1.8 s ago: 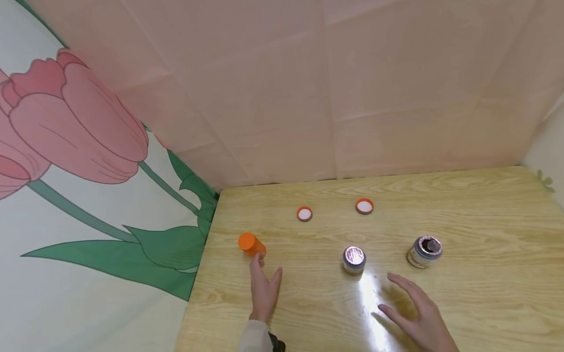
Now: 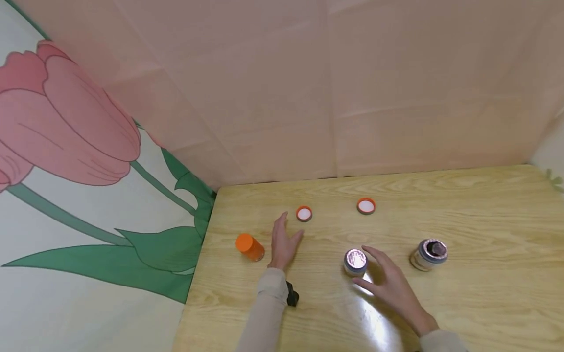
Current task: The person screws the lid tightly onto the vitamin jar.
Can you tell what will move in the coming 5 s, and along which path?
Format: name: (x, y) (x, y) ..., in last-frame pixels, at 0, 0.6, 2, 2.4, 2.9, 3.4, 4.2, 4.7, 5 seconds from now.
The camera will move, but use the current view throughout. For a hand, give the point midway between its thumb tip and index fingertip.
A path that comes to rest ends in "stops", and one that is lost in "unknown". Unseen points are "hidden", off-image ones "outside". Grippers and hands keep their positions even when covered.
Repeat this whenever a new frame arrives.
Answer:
small gray lid with orange rim: (304, 214) (304, 214) (303, 217) (303, 222) (304, 231) (309, 243) (324, 264) (332, 275) (335, 280)
slim foil-sealed vitamin jar: (355, 263) (355, 263) (355, 264) (355, 264) (359, 268) (366, 274) (378, 287) (382, 295) (384, 296)
left hand: (305, 221) (312, 217) (315, 216) (316, 221) (317, 230) (322, 242) (337, 263) (345, 274) (349, 280)
right hand: (370, 265) (366, 264) (361, 265) (360, 265) (364, 270) (370, 277) (382, 291) (385, 297) (388, 300)

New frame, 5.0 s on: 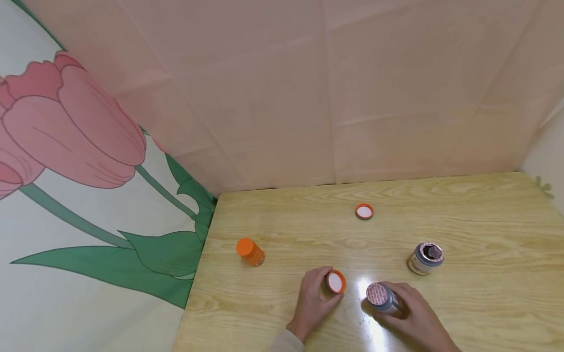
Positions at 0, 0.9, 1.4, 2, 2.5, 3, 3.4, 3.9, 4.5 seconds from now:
small gray lid with orange rim: (335, 283) (354, 296) (357, 295) (356, 296) (362, 297) stops
left hand: (348, 283) (368, 298) (371, 297) (372, 298) (376, 299) stops

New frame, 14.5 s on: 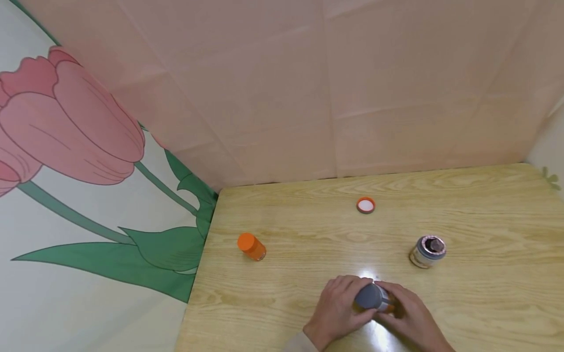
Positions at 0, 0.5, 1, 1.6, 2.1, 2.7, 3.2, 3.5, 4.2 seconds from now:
small gray lid with orange rim: (369, 296) (366, 288) (343, 263) (318, 239) (306, 227) (294, 217) stops
slim foil-sealed vitamin jar: (382, 300) (373, 293) (348, 270) (321, 248) (310, 236) (299, 227) stops
left hand: (385, 297) (382, 289) (359, 263) (334, 238) (321, 224) (308, 215) stops
right hand: (384, 300) (386, 294) (392, 292) (403, 287) (408, 285) (412, 283) (414, 283) (414, 283) (419, 282)

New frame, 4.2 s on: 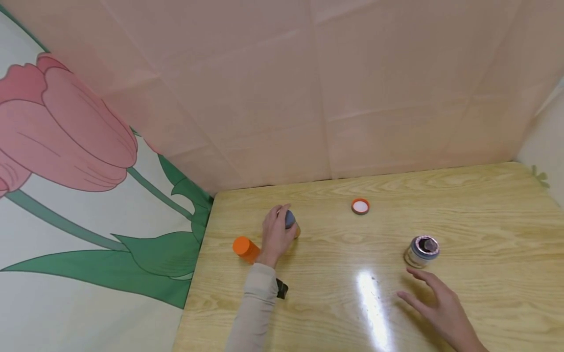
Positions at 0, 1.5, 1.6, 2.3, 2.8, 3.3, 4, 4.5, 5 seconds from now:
wider gray lid with orange rim: (360, 206) (360, 206) (360, 206) (360, 206) (360, 206) (359, 206) (358, 208) (357, 215) (356, 224)
left hand: (304, 214) (344, 203) (346, 203) (362, 202) (366, 204) (369, 205) (370, 209) (370, 215) (368, 225)
right hand: (414, 282) (435, 253) (434, 252) (428, 249) (429, 251) (428, 252) (428, 252) (431, 253) (428, 258)

